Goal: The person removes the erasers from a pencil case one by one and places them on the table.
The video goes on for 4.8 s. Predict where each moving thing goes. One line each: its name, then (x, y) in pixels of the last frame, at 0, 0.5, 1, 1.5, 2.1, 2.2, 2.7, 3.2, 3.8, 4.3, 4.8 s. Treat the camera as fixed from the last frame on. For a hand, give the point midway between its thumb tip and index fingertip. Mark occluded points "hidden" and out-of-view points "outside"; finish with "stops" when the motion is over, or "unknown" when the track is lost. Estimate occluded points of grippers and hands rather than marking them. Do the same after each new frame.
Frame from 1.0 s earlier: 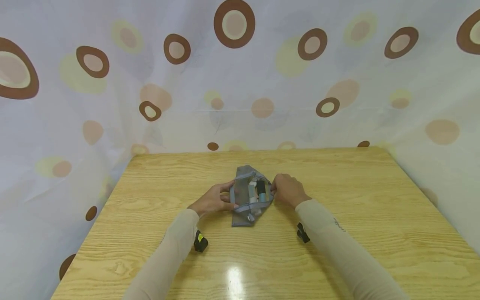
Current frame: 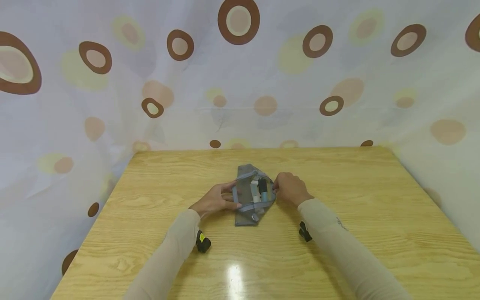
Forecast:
light blue eraser: (265, 197) (265, 197) (265, 197) (265, 197) (265, 197) (265, 197) (265, 197) (265, 197) (266, 197) (267, 195) (272, 188)
right hand: (278, 189) (277, 188) (280, 185) (273, 185) (270, 193) (270, 194) (270, 196) (271, 196) (271, 197) (271, 194) (277, 186)

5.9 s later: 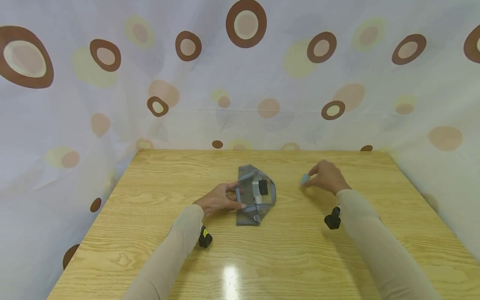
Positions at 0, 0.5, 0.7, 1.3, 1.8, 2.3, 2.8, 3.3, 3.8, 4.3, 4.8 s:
light blue eraser: (305, 180) (309, 185) (309, 186) stops
right hand: (308, 179) (312, 185) (313, 186) (313, 187) (313, 187) (314, 187) (314, 185) (302, 179) (283, 182) (271, 185) (268, 186)

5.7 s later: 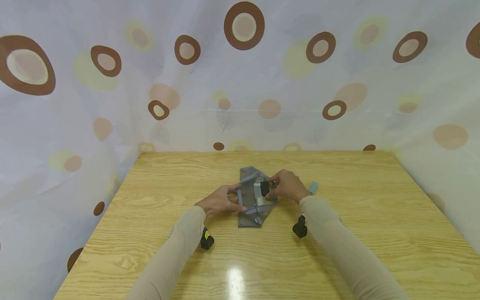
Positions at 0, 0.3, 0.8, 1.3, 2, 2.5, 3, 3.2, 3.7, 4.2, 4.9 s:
black eraser: (265, 188) (265, 188) (265, 188) (265, 188) (267, 189) (275, 182) (291, 177) (297, 177) (312, 179) (323, 184) (326, 189)
right hand: (270, 188) (270, 188) (271, 187) (271, 188) (274, 188) (281, 182) (296, 178) (302, 178) (316, 180) (326, 184) (330, 190)

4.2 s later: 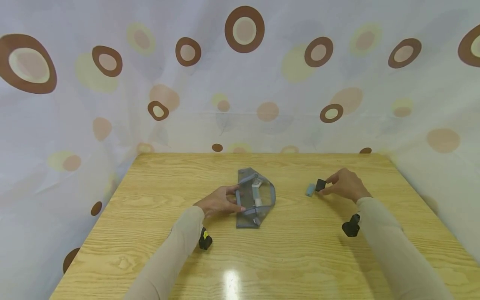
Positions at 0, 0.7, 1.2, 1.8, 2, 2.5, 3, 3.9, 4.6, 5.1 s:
right hand: (324, 186) (327, 191) (327, 193) (328, 194) (328, 194) (327, 193) (324, 185) (294, 180) (273, 184) (266, 189)

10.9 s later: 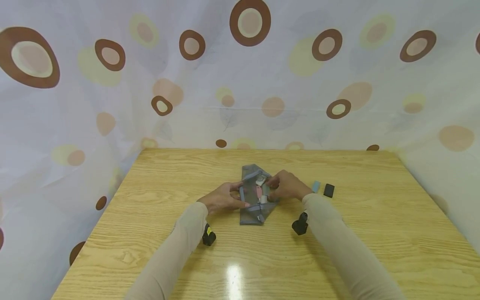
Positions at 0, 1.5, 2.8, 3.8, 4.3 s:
gray eraser: (266, 191) (314, 182) (339, 194) (340, 198) (340, 199)
right hand: (272, 191) (318, 181) (341, 195) (343, 198) (342, 199)

